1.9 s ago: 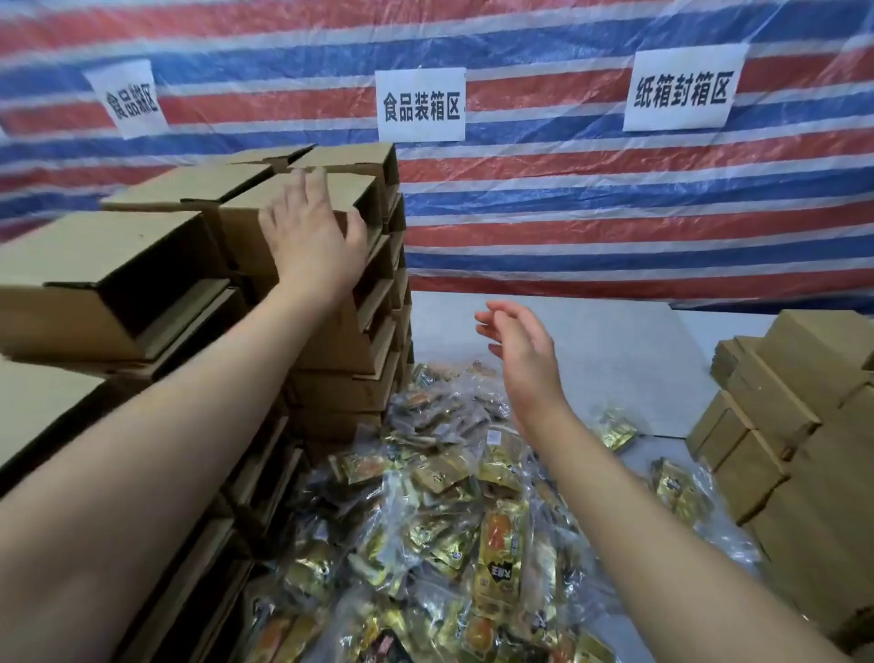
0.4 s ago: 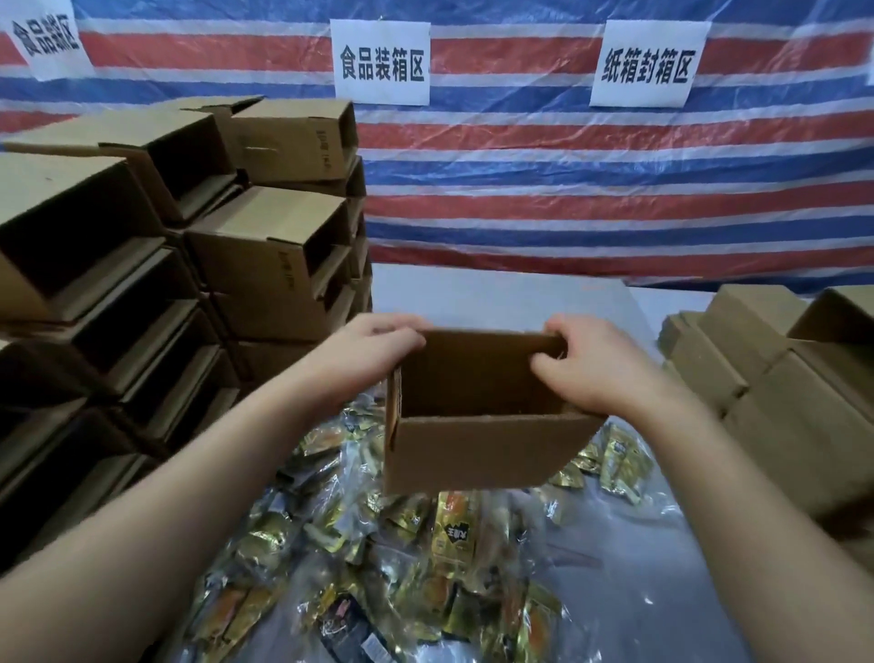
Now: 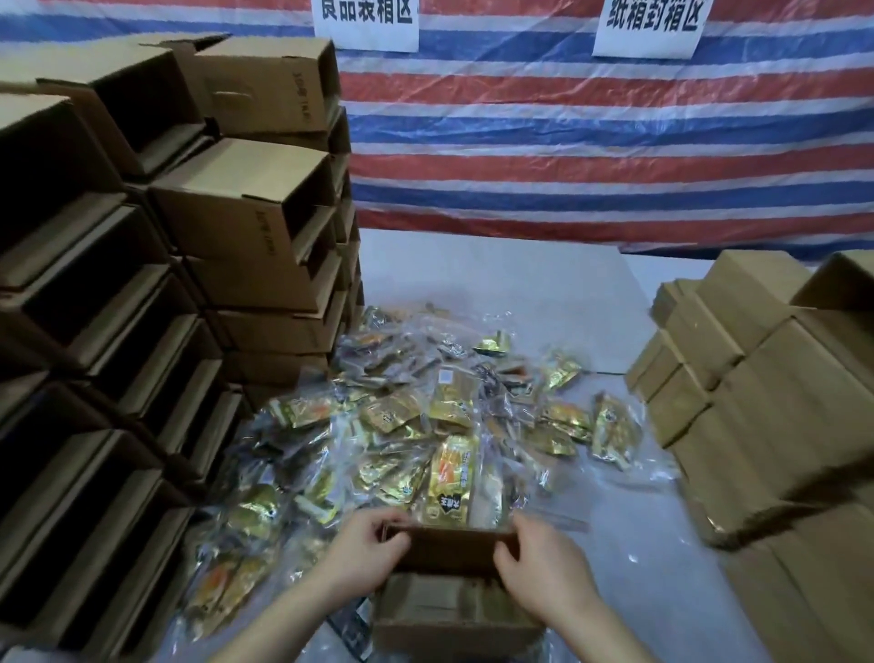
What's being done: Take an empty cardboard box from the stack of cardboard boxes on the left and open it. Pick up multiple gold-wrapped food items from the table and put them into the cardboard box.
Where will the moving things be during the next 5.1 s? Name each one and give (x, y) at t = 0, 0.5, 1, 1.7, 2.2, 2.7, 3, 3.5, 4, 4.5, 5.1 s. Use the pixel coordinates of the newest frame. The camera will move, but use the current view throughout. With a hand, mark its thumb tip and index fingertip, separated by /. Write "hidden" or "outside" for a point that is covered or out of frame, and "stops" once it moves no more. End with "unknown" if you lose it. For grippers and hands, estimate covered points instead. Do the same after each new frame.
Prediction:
open cardboard box: (455, 591) (440, 602) (435, 600) (433, 576) (442, 569) (453, 550) (453, 550) (453, 550) (454, 585) (443, 585) (455, 597)
clear bag of gold snack packets: (389, 413) (389, 413) (400, 409) (405, 407) (400, 410) (413, 350) (494, 315) (522, 314) (458, 446) (437, 576) (438, 607)
left hand: (402, 542)/(423, 538) (401, 556)/(417, 547) (416, 435)/(395, 371) (415, 446)/(387, 384) (410, 447)/(380, 387) (435, 329)/(403, 304) (499, 294)/(487, 289) (489, 287)/(479, 263) (414, 543)/(414, 544) (405, 521)/(409, 532) (418, 538)/(415, 553)
right hand: (495, 536)/(504, 537) (482, 556)/(488, 549) (477, 552)/(486, 547) (474, 547)/(487, 542) (472, 533)/(483, 542) (489, 398)/(490, 385) (500, 272)/(467, 291) (507, 280)/(492, 284) (438, 469)/(412, 427) (419, 600)/(413, 585) (419, 612)/(418, 577)

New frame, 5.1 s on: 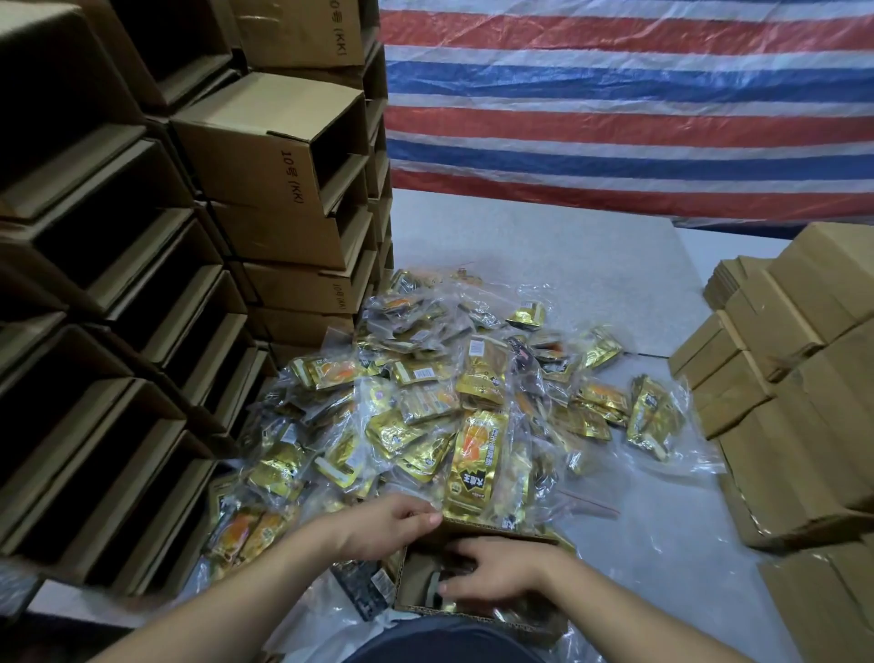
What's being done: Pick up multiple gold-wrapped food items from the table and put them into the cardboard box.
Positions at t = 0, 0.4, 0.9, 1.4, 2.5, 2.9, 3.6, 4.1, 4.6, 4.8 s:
open cardboard box: (478, 581) (479, 581) (479, 583) (474, 562) (481, 586) stops
clear bag of gold snack packets: (483, 369) (483, 369) (483, 369) (483, 369) (493, 358) (477, 345) (564, 312) (590, 373) (458, 570) (448, 566)
left hand: (441, 514)/(436, 528) (443, 522)/(442, 530) (442, 521)/(447, 524) (461, 450)/(463, 459) (499, 355)/(466, 330) (480, 326)/(482, 345) (539, 317)/(512, 283) (487, 444)/(486, 416) (448, 516)/(450, 525) (445, 521)/(448, 539)
right hand: (438, 588)/(438, 551) (457, 618)/(464, 620) (468, 500)/(456, 517) (501, 498)/(509, 531) (520, 489)/(501, 510) (558, 404)/(538, 415) (574, 284)/(521, 288) (563, 381)/(542, 364) (473, 610)/(461, 573) (458, 600)/(453, 575)

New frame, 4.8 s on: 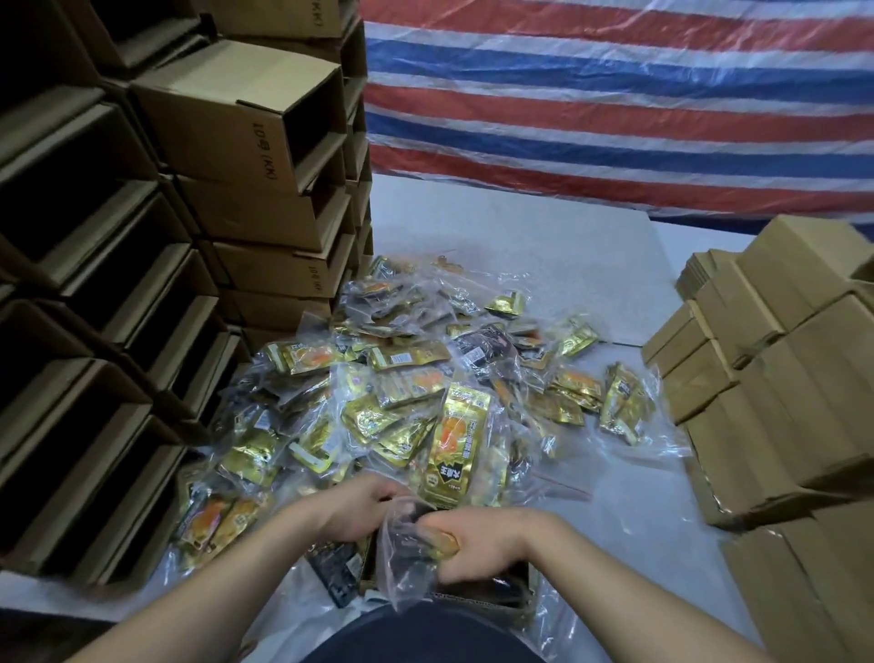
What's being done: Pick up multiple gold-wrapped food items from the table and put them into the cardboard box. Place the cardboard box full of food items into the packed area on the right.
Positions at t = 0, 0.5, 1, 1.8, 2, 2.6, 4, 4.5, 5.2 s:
open cardboard box: (453, 563) (450, 563) (445, 565) (566, 412) (612, 375) (694, 301) (635, 316) (624, 289) (625, 277)
clear bag of gold snack packets: (421, 547) (419, 560) (410, 563) (560, 415) (616, 373) (687, 309) (630, 318) (621, 288) (623, 279)
left hand: (418, 503)/(421, 520) (412, 502)/(410, 515) (413, 508)/(414, 519) (558, 338)/(546, 351) (585, 265)/(582, 294) (635, 415)/(623, 392) (548, 386)/(549, 354) unknown
right hand: (430, 578)/(426, 554) (435, 585)/(427, 533) (415, 555)/(433, 587) (593, 392)/(601, 401) (654, 368)/(659, 372) (728, 320)/(730, 329) (664, 314)/(665, 320) (651, 289)/(643, 293) (646, 279)/(646, 274)

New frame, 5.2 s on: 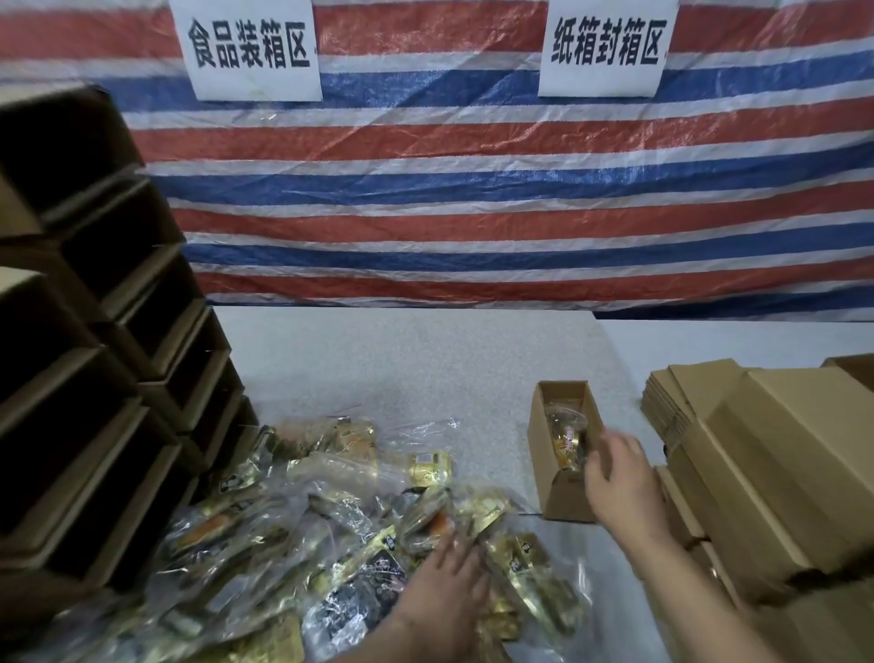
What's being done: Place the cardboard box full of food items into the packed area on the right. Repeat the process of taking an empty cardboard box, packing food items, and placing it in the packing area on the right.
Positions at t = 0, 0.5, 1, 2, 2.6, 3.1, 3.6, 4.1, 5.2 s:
open cardboard box: hidden outside outside outside outside (294, 578) outside outside outside
left hand: (488, 618)/(498, 553) outside/(240, 644) outside unknown
right hand: (595, 454)/(595, 441) (522, 582)/(513, 582) (364, 584)/(342, 596) unknown

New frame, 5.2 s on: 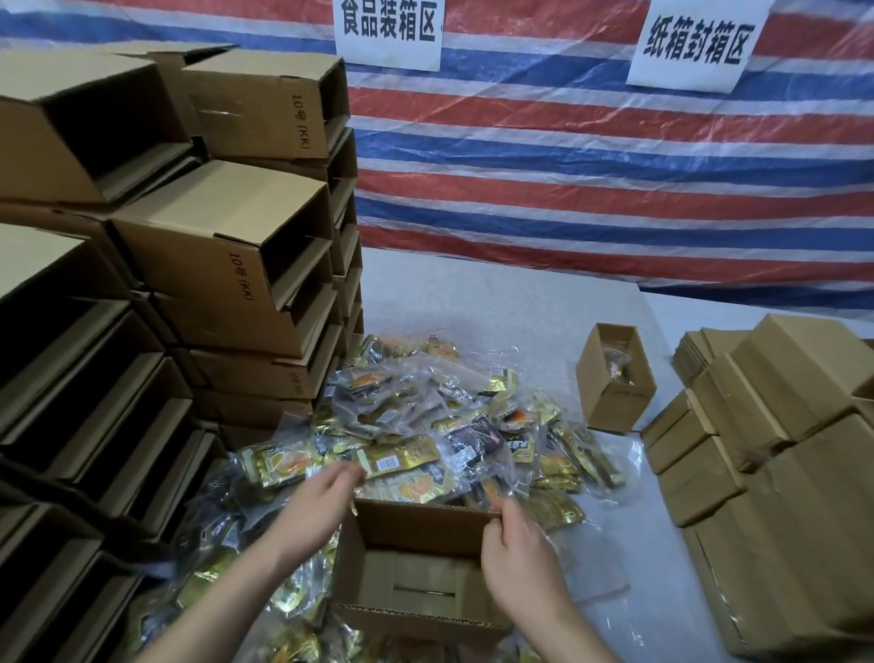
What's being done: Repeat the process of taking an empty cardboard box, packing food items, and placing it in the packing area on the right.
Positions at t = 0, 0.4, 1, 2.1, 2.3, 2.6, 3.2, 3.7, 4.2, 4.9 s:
open cardboard box: (421, 571) (425, 563) (428, 562) (432, 596) (432, 596) (432, 596) (432, 596) (436, 610) (431, 592) (452, 571)
clear bag of gold snack packets: (399, 458) (420, 453) (420, 458) (450, 439) (459, 447) (495, 423) (558, 407) (425, 532) (392, 573) (413, 583)
left hand: (358, 465)/(373, 472) (422, 488)/(412, 443) (416, 476)/(404, 463) (474, 441)/(473, 446) (469, 441)/(479, 447) (491, 370)/(515, 387) (451, 456)/(454, 431) (397, 523)/(392, 541) (386, 507)/(373, 549) (414, 487)/(402, 525)
right hand: (492, 514)/(482, 508) (491, 507)/(486, 516) (490, 513)/(481, 496) (508, 492)/(491, 487) (520, 472)/(497, 472) (494, 397)/(480, 386) (532, 382)/(512, 371) (453, 551)/(412, 490) (430, 588)/(394, 564) (422, 555)/(442, 582)

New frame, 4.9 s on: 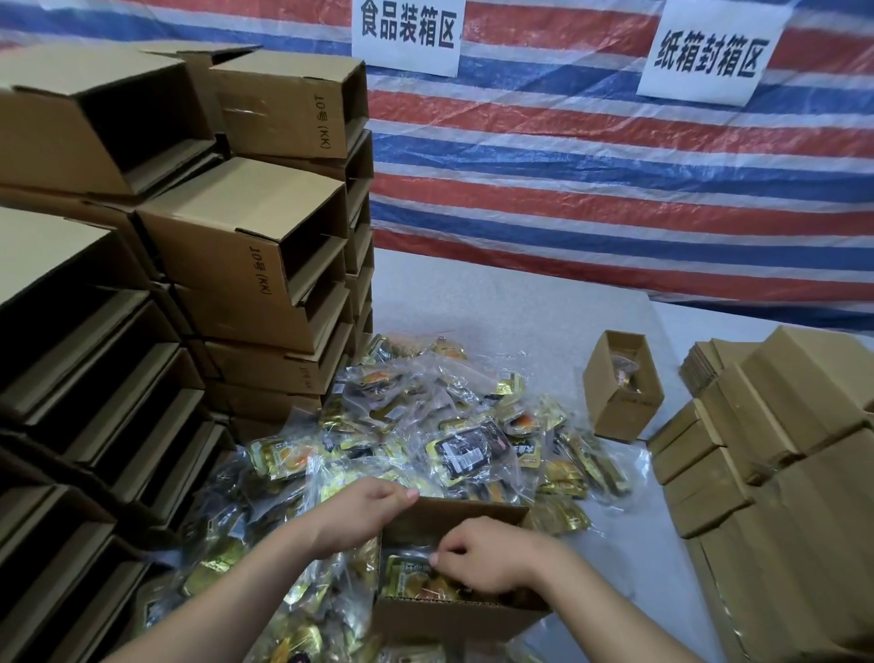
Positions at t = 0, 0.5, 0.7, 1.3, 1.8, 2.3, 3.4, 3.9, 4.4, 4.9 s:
open cardboard box: (457, 571) (464, 553) (447, 547) (447, 577) (452, 595) (457, 593) (454, 625) (454, 654) (452, 611) (453, 628)
clear bag of gold snack packets: (423, 578) (460, 567) (460, 567) (460, 567) (460, 567) (460, 567) (460, 567) (460, 567) hidden hidden
clear bag of gold snack packets: (358, 474) (358, 474) (358, 474) (358, 474) (407, 483) (425, 419) (612, 429) (436, 612) (415, 618) (426, 628)
left hand: (420, 487)/(407, 524) (429, 472)/(421, 506) (412, 461)/(419, 488) (403, 461)/(411, 474) (384, 516)/(387, 452) (408, 451)/(404, 425) (469, 467)/(466, 440) (411, 567)/(419, 561) (409, 536)/(412, 552) (410, 552)/(420, 555)
right hand: (426, 555)/(446, 583) (460, 500)/(463, 516) (476, 480)/(478, 453) (471, 523)/(475, 527) (476, 561)/(483, 562) (470, 566)/(466, 520) (585, 356)/(534, 364) (450, 607)/(424, 555) (427, 635)/(418, 570) (423, 607)/(436, 633)

